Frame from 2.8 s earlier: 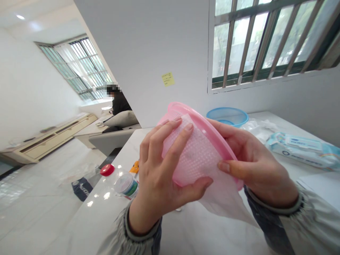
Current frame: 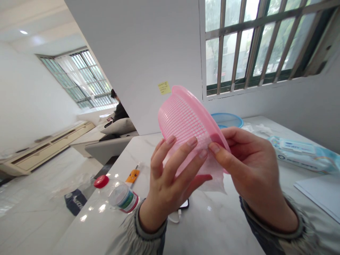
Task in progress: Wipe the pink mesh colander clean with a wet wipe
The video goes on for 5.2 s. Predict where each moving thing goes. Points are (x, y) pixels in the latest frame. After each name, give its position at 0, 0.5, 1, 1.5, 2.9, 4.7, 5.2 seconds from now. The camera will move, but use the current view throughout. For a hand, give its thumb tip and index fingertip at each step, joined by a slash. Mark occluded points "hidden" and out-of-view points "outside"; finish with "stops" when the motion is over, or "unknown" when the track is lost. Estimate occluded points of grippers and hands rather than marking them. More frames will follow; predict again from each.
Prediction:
pink mesh colander: (191, 127) (203, 115) (193, 126) (197, 121) (191, 105) (174, 109) (189, 121)
white wet wipe: (206, 169) (203, 149) (197, 152) (197, 146) (187, 137) (135, 159) (140, 154)
left hand: (209, 174)/(203, 153) (174, 147)/(169, 133) (201, 159)/(179, 134) (182, 150)/(169, 133) (180, 146)/(192, 142) (123, 145)/(136, 133) unknown
right hand: (205, 152)/(207, 142) (212, 130)/(213, 123) (208, 129)/(210, 127) (219, 122)/(219, 120) (199, 138)/(201, 132) (217, 134)/(203, 144) (230, 119)/(212, 117)

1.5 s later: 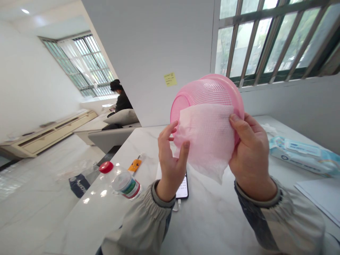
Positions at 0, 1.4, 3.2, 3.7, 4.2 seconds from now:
pink mesh colander: (207, 113) (203, 95) (185, 98) (199, 113) (200, 133)
white wet wipe: (205, 138) (196, 129) (141, 148) (148, 142) (158, 134)
left hand: (188, 142)/(176, 124) (187, 137)/(198, 135) (130, 133)/(143, 122) unknown
right hand: (232, 115)/(230, 114) (208, 131)/(210, 124) (229, 127)/(212, 136) (245, 111)/(224, 109) (240, 116)/(222, 113)

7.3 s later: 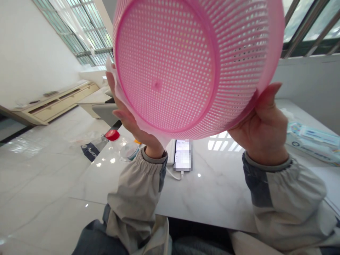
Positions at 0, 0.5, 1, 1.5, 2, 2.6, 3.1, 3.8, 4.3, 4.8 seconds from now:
pink mesh colander: (191, 64) (198, 87) (207, 101) (213, 111) (214, 121) (216, 124) (217, 125) (213, 134) (200, 125) (187, 116)
white wet wipe: (130, 112) (147, 105) (154, 111) (160, 120) (167, 129) (174, 134) (179, 135) (190, 125) (194, 114) (187, 121)
left hand: (105, 110)/(105, 77) (122, 101)/(123, 61) (136, 99)/(141, 63) (160, 110)/(165, 67) (175, 122)/(187, 79) (185, 125)/(204, 87) (192, 128)/(215, 95) (209, 131)/(228, 124) (221, 140)/(230, 138) (239, 162)/(240, 153)
right hand: (271, 77)/(242, 76) (255, 79)/(242, 77) (263, 68)/(240, 98) (266, 71)/(244, 105) (256, 80)/(246, 111) (251, 84)/(247, 115) (243, 90)/(242, 116) (211, 108)/(223, 123) (208, 110)/(222, 126) (204, 107)/(214, 128)

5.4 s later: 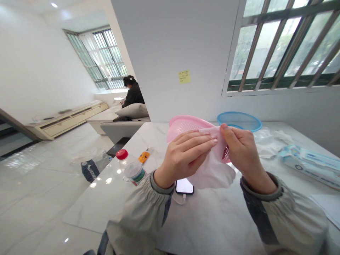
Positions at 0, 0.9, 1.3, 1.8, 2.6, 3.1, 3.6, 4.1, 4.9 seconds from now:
pink mesh colander: (195, 131) (199, 114) (231, 84) (244, 67) (257, 68) (212, 63) (200, 69) (205, 77) (209, 78)
white wet wipe: (211, 161) (209, 140) (209, 136) (207, 141) (208, 144) (174, 130) (183, 136) (192, 138) (202, 137)
left hand: (207, 151)/(219, 145) (201, 139)/(212, 135) (210, 142)/(212, 134) (214, 146)/(212, 137) (209, 141)/(211, 141) (173, 122)/(173, 127) (180, 126)/(178, 130) (184, 127)/(184, 127) (194, 129)/(197, 130)
right hand: (222, 124)/(230, 147) (229, 122)/(216, 128) (217, 131)/(213, 125) (207, 135)/(205, 129) (209, 134)/(205, 128) (216, 140)/(211, 129) (184, 166)/(184, 168) (190, 144)/(188, 137) (195, 143)/(194, 131)

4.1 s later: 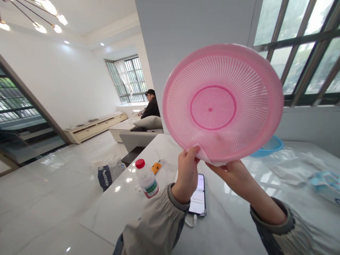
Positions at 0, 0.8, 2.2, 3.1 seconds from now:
pink mesh colander: (220, 103) (224, 104) (218, 110) (222, 125)
white wet wipe: (207, 156) (217, 157) (228, 154) hidden
left hand: (200, 146)/(200, 145) (210, 148)/(213, 149) (208, 145)/(207, 150) (203, 141)/(198, 140)
right hand: (206, 162)/(203, 154) (210, 162)/(209, 149) (216, 151)/(214, 146) (228, 145)/(228, 141)

